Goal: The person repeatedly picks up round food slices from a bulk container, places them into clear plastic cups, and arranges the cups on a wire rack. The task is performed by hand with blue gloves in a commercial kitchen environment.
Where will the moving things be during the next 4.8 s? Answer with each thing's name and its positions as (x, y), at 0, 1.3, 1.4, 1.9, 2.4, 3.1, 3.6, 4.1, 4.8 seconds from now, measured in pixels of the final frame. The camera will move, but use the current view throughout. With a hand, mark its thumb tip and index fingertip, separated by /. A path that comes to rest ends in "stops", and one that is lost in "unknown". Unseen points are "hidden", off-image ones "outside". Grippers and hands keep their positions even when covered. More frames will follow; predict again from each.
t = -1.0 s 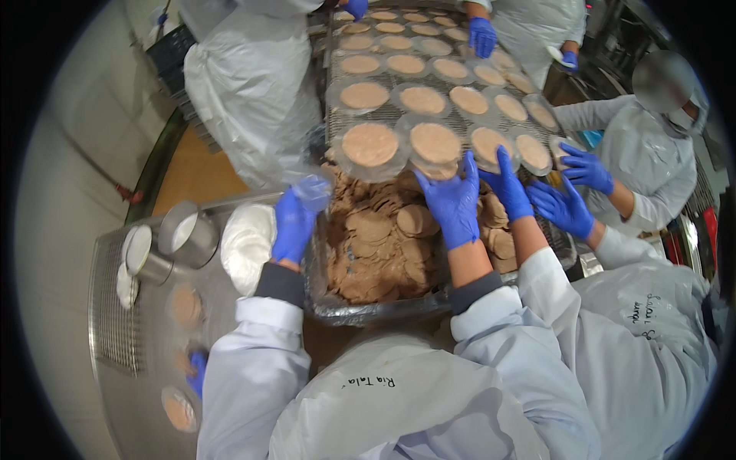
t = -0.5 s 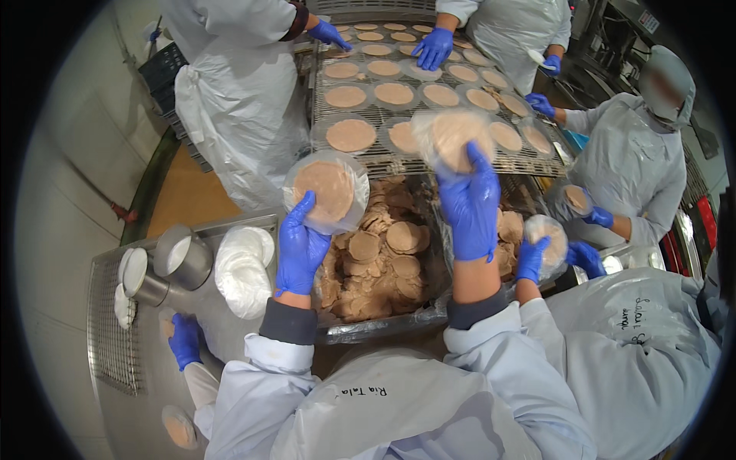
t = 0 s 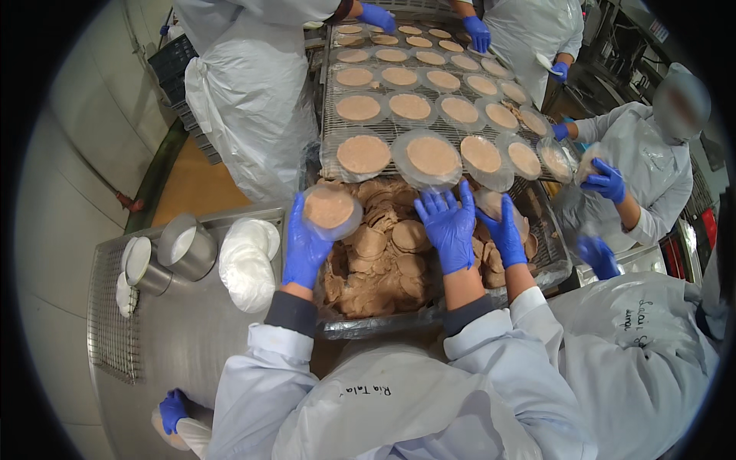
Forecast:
stack of meat slices on plastic sheets: (330, 210) (314, 214) (359, 191) (304, 210) (339, 200) (372, 199) (373, 192) (198, 334) (185, 377)
meat slice on plastic sheet: (358, 108) (358, 108) (364, 167) (301, 211) hidden hidden hidden hidden hidden
meat slice on plastic sheet: (411, 107) (411, 107) (428, 158) (467, 97) (330, 202) hidden hidden hidden hidden
meat slice on plastic sheet: (400, 76) (400, 76) (400, 76) (400, 76) (400, 76) (372, 198) hidden hidden hidden
meat slice on plastic sheet: (392, 55) (392, 55) (392, 55) (392, 55) (392, 55) (392, 55) (392, 55) (382, 213) (302, 223)
left hand: (302, 197)/(325, 187) (301, 216)/(304, 203) (341, 175)/(350, 166) (281, 209)/(297, 198) (307, 184)/(330, 181) (338, 193)/(354, 184) (340, 163)/(362, 160) (226, 303)/(229, 290) (293, 218)/(299, 210)
right hand: (464, 183)/(441, 186) (459, 155)/(431, 162) (457, 158)/(428, 165) (435, 121)/(447, 102) (445, 185)/(424, 181) (379, 186)/(387, 171) (449, 167)/(433, 168) (433, 194)/(428, 187) (439, 160)/(421, 154)

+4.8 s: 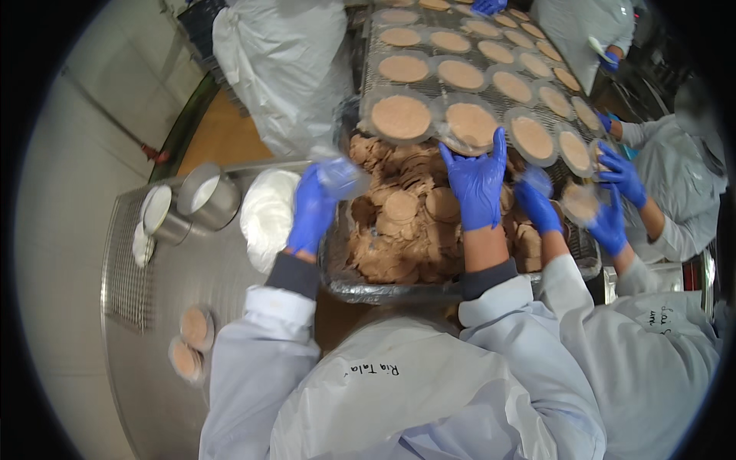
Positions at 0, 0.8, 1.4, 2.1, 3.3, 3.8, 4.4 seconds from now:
meat slice on plastic sheet: (340, 176) (345, 174) (419, 142) (155, 338) hidden hidden hidden
meat slice on plastic sheet: (471, 124) (482, 103) hidden hidden hidden hidden hidden
meat slice on plastic sheet: (460, 74) (475, 117) (481, 141) hidden hidden hidden hidden
stack of meat slices on plastic sheets: hidden (428, 71) (428, 71) (428, 71) (398, 124) (406, 114) (382, 110)
left hand: (329, 172)/(336, 165) (321, 168)/(336, 159) (386, 147)/(393, 140) (188, 283)/(182, 275) (370, 107)/(385, 105) (368, 128)/(383, 123) (341, 92)/(364, 90)
right hand: (488, 136)/(469, 127) (509, 119)/(501, 112) (496, 142)/(485, 134) (461, 107)/(440, 116) (456, 161)/(446, 156) (461, 180)/(455, 176) (447, 174)/(436, 170)

